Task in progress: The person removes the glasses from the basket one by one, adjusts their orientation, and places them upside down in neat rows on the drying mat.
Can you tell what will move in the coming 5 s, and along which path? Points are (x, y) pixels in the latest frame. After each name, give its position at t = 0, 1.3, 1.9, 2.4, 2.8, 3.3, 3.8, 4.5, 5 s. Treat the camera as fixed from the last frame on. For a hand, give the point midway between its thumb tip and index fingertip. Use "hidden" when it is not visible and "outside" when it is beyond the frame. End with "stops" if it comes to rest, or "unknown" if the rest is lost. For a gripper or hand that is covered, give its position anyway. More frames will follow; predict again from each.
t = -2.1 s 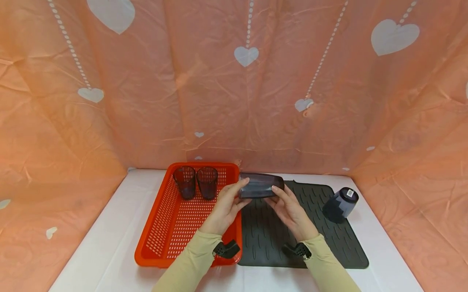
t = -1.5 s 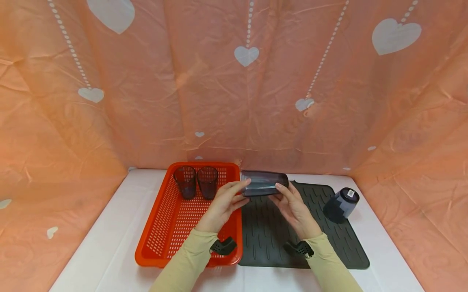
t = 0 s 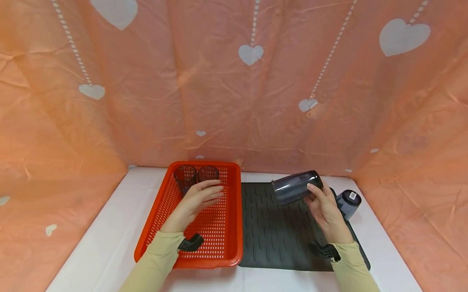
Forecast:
dark translucent drinking glass: (296, 187) (317, 195) (323, 200) (322, 205) (322, 205) (322, 205) (321, 204) stops
left hand: (218, 185) (200, 187) (185, 182) (174, 176) (169, 174) (168, 173) (169, 173) (177, 172) (180, 170)
right hand: (307, 181) (323, 186) (326, 193) (327, 195) (327, 196) (327, 196) (324, 195) (321, 195) (319, 195)

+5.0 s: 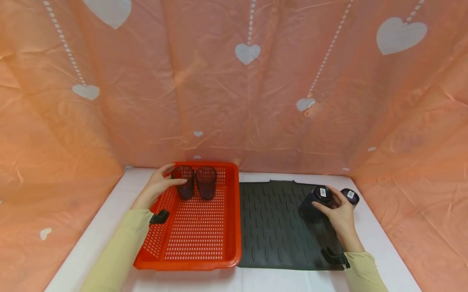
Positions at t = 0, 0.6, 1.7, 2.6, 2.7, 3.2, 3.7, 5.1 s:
dark translucent drinking glass: (184, 182) (185, 181) (185, 182) (185, 183) (185, 183) (185, 182) (187, 184) (188, 197)
left hand: (177, 171) (180, 173) (181, 173) (183, 175) (184, 175) (184, 174) (184, 177) (184, 188)

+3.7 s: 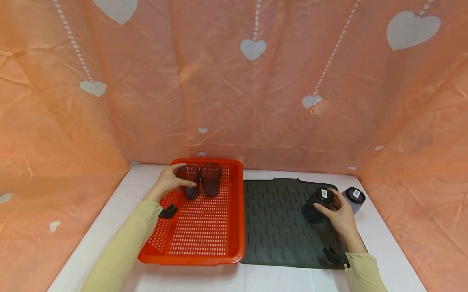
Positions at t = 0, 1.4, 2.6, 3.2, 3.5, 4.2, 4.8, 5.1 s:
dark translucent drinking glass: (190, 181) (191, 193) (198, 187) (204, 183) (209, 182) (221, 182) (233, 182) (235, 180)
left hand: (188, 174) (188, 184) (189, 179) (191, 174) (194, 173) (203, 175) (213, 175) (215, 173)

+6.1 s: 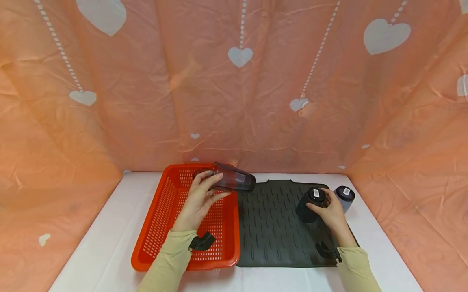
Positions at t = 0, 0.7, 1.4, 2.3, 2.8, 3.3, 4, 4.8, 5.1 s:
dark translucent drinking glass: (234, 178) (240, 178) (244, 178) (249, 178) (250, 178) (251, 180) (254, 182) (260, 181) (264, 181)
left hand: (213, 173) (219, 173) (223, 171) (227, 171) (228, 172) (230, 174) (233, 175) (238, 175) (243, 178)
right hand: (312, 196) (313, 192) (311, 182) (277, 177) (269, 178) (264, 180) (261, 180) (268, 181) (274, 179)

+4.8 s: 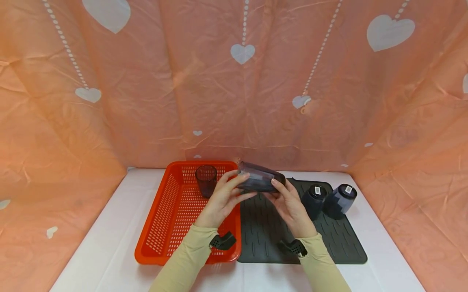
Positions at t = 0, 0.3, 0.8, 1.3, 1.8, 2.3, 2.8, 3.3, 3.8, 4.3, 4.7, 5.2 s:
dark translucent drinking glass: (261, 178) (266, 178) (269, 180) (272, 181) (279, 181) (285, 185) (287, 187) (287, 188) (289, 189) (292, 191) (290, 194) (289, 196)
left hand: (240, 172) (244, 175) (245, 179) (241, 181) (226, 181) (201, 175) (189, 174) (186, 174) (184, 173) (187, 174) (189, 173) (193, 171)
right hand: (269, 178) (275, 176) (278, 175) (281, 176) (288, 176) (295, 179) (297, 181) (297, 182) (299, 182) (299, 184) (297, 186) (293, 188)

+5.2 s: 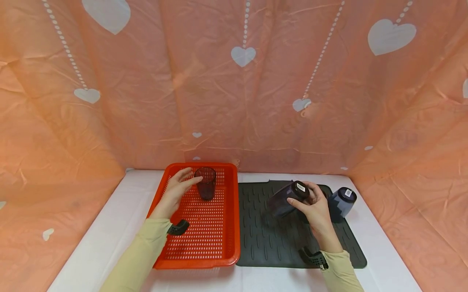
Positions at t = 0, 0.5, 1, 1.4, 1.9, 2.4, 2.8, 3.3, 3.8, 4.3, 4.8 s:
left hand: (192, 172) (194, 171) (201, 173) (203, 174) stops
right hand: (293, 191) (291, 193) (289, 194) (286, 194) (282, 196) stops

